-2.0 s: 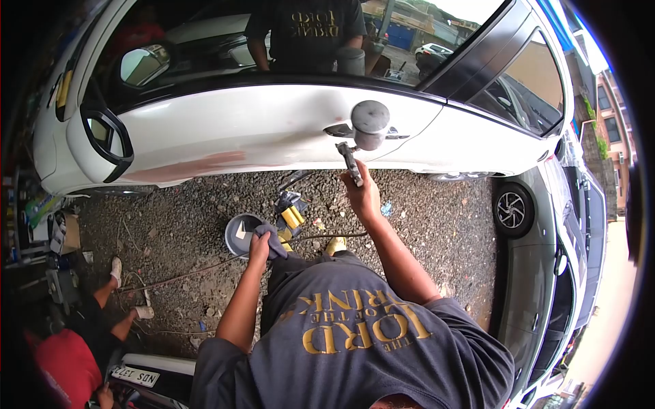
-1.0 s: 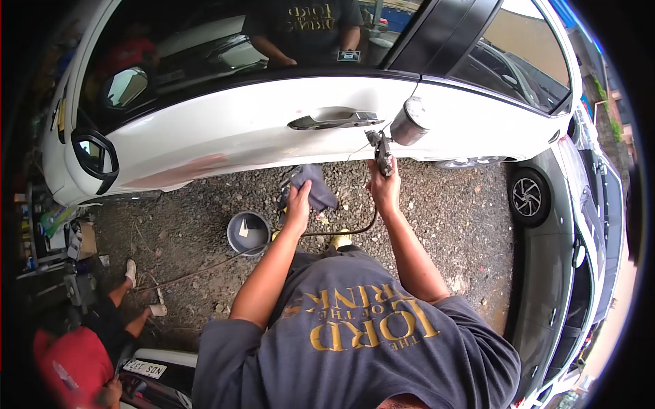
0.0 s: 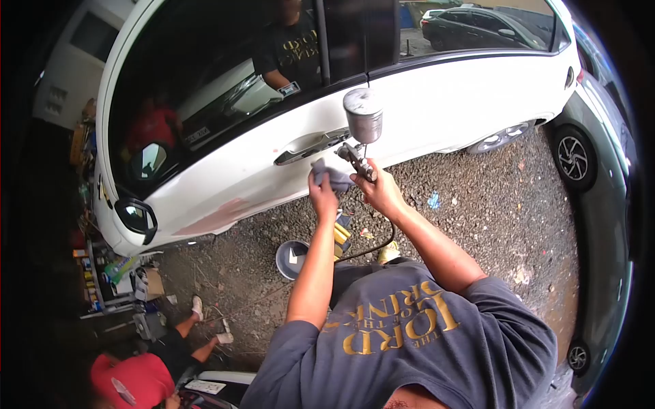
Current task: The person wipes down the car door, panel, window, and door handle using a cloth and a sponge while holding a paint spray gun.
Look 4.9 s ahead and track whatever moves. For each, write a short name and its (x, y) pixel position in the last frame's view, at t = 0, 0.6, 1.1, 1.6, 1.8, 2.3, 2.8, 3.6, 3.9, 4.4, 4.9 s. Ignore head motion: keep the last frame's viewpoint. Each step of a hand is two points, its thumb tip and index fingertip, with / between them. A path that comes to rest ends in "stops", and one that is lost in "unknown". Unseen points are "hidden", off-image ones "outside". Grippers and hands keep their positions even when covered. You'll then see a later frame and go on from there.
metal paint spray gun: (361, 131) (417, 136) (360, 84) (272, 114) (240, 128) (250, 123) (334, 95) (389, 80) (397, 77) (303, 91) (232, 121)
grey and yellow cloth: (332, 176) (352, 143) (292, 241) (219, 219) (180, 181) (218, 164) (292, 128) (353, 104) (362, 97) (257, 130) (174, 179)
left hand: (319, 173)/(314, 164) (348, 141)/(338, 137) (292, 243)/(286, 234) (220, 222)/(210, 214) (185, 194)/(179, 178) (215, 174)/(222, 159) (278, 137)/(294, 121) (344, 110)/(358, 98) (358, 104)/(368, 90) (249, 143)/(257, 124) (174, 183)/(175, 175)
right hand: (354, 179)/(364, 162) (396, 173)/(401, 166) (341, 128)/(353, 116) (263, 162)/(274, 146) (236, 176)/(248, 158) (240, 170)/(254, 156) (303, 136)/(320, 128) (358, 110)/(367, 112) (365, 107)/(374, 107) (280, 137)/(294, 131) (224, 171)/(241, 154)

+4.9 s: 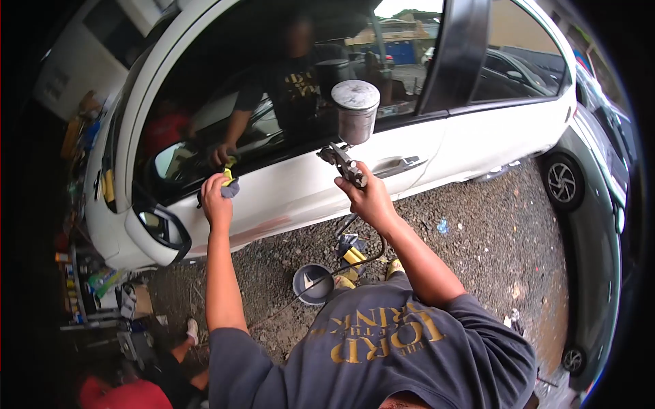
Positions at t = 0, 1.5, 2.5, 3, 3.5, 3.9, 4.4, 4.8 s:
metal paint spray gun: (351, 129) (487, 144) (403, 164) (436, 188) (429, 182) (429, 176) (361, 179) (378, 200)
grey and yellow cloth: (227, 184) hidden (362, 316) (381, 299) (370, 312) (364, 325) (323, 388) outside
left hand: (225, 190)/(229, 179) (451, 179)/(454, 172) (353, 303)/(353, 306) (379, 288)/(378, 285) (369, 306)/(372, 303) (361, 322)/(364, 319) (313, 385)/(319, 379) (307, 408)/(317, 403)
right hand: (338, 182)/(349, 166) (469, 177)/(467, 169) (405, 211)/(404, 190) (433, 230)/(429, 222) (421, 222)/(420, 216) (415, 213)/(417, 211) (349, 219)/(360, 200) (363, 233)/(371, 226)

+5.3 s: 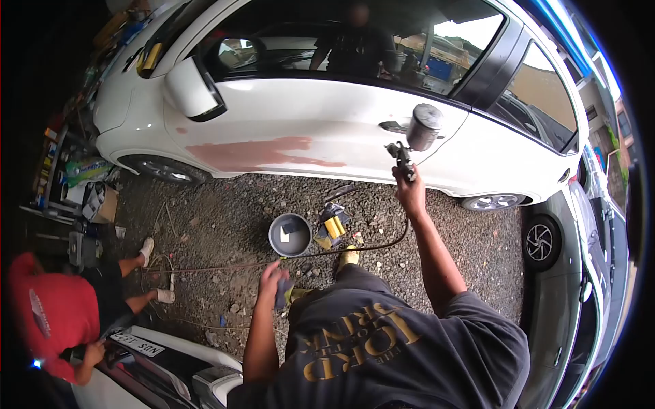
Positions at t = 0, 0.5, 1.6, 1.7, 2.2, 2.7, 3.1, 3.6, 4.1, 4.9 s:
metal paint spray gun: (416, 140) (428, 141) (420, 123) (414, 121) (432, 129) (423, 125) (426, 126) (407, 113) (422, 125) (442, 138)
grey and yellow cloth: (283, 290) (377, 163) (370, 168) (372, 167) (375, 165) (379, 163) (386, 157) (375, 160) (380, 154) (362, 139)
left hand: (282, 268)/(282, 261) (377, 140)/(377, 141) (367, 141)/(360, 137) (367, 142)/(348, 131) (399, 161)/(396, 153) (396, 143)/(383, 131) (380, 133)/(379, 137) (368, 139)/(367, 138) (373, 131)/(373, 132) (384, 119)/(380, 122)
right hand: (393, 169)/(402, 165) (414, 175)/(416, 165) (410, 152)/(414, 143) (405, 151)/(411, 138) (419, 157)/(421, 151) (412, 155)/(416, 145) (414, 155)/(418, 144) (398, 143)/(404, 131) (409, 156)/(415, 141) (426, 164)/(430, 153)

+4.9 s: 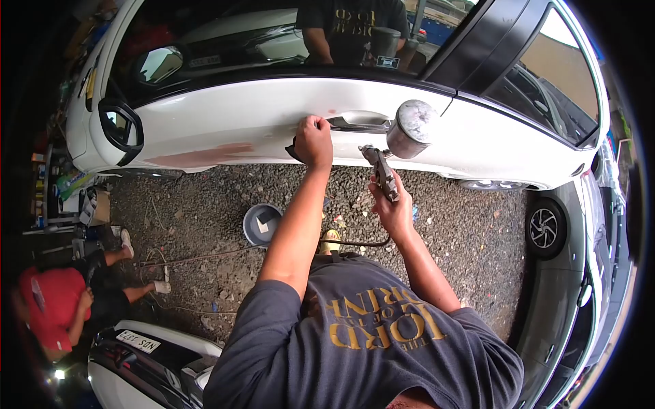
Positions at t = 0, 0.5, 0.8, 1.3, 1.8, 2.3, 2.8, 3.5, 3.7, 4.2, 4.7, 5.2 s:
metal paint spray gun: (400, 145) (394, 144) (393, 151) (425, 170) (425, 184) (414, 172) (381, 140) (359, 116) (378, 114) (352, 116) (260, 153) (175, 211)
grey and yellow cloth: (294, 149) (318, 199) (329, 163) (375, 175) (339, 151) (315, 174) (259, 274) (274, 326) (271, 306) (263, 318) hidden hidden
left hand: (323, 118)/(319, 122) (309, 168)/(308, 170) (313, 144)/(295, 134) (366, 151)/(357, 142) (339, 125)/(335, 134) (304, 147)/(307, 152) (254, 256)/(254, 263) (260, 310)/(276, 312) (256, 297)/(270, 296) (263, 308)/(273, 310) (242, 331)/(249, 331) (221, 345)/(225, 345)
right hand: (370, 187)/(381, 166) (366, 189)/(376, 167) (364, 195)/(375, 172) (391, 204)/(400, 189) (394, 215)/(400, 203) (383, 209)/(394, 189) (355, 187)/(364, 166) (339, 166)/(352, 147) (350, 160)/(365, 144) (330, 161)/(344, 144) (254, 193)/(265, 180) (183, 243)/(187, 231)

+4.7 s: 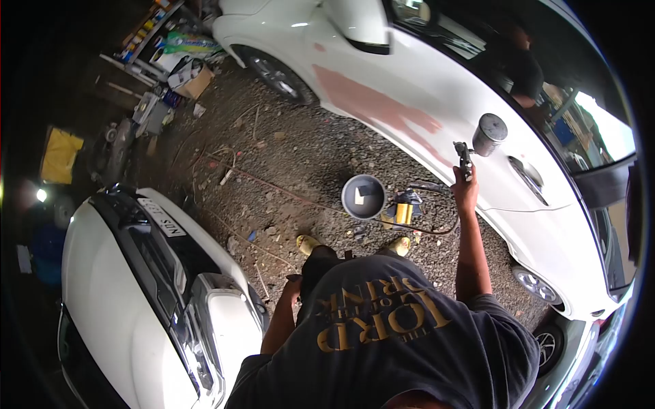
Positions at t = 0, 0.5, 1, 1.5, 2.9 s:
metal paint spray gun: (480, 145) (370, 126) (315, 74) (308, 50) (321, 103)
grey and yellow cloth: hidden hidden hidden (215, 139) (286, 12)
left hand: (301, 275)/(304, 279) (262, 275)/(264, 278) (236, 220)/(239, 222) (219, 140)/(221, 145) (287, 19)/(293, 8)
right hand: (456, 167)/(465, 165) (351, 157)/(359, 151) (297, 102)/(309, 90) (285, 69)/(298, 65) (300, 105)/(307, 107)

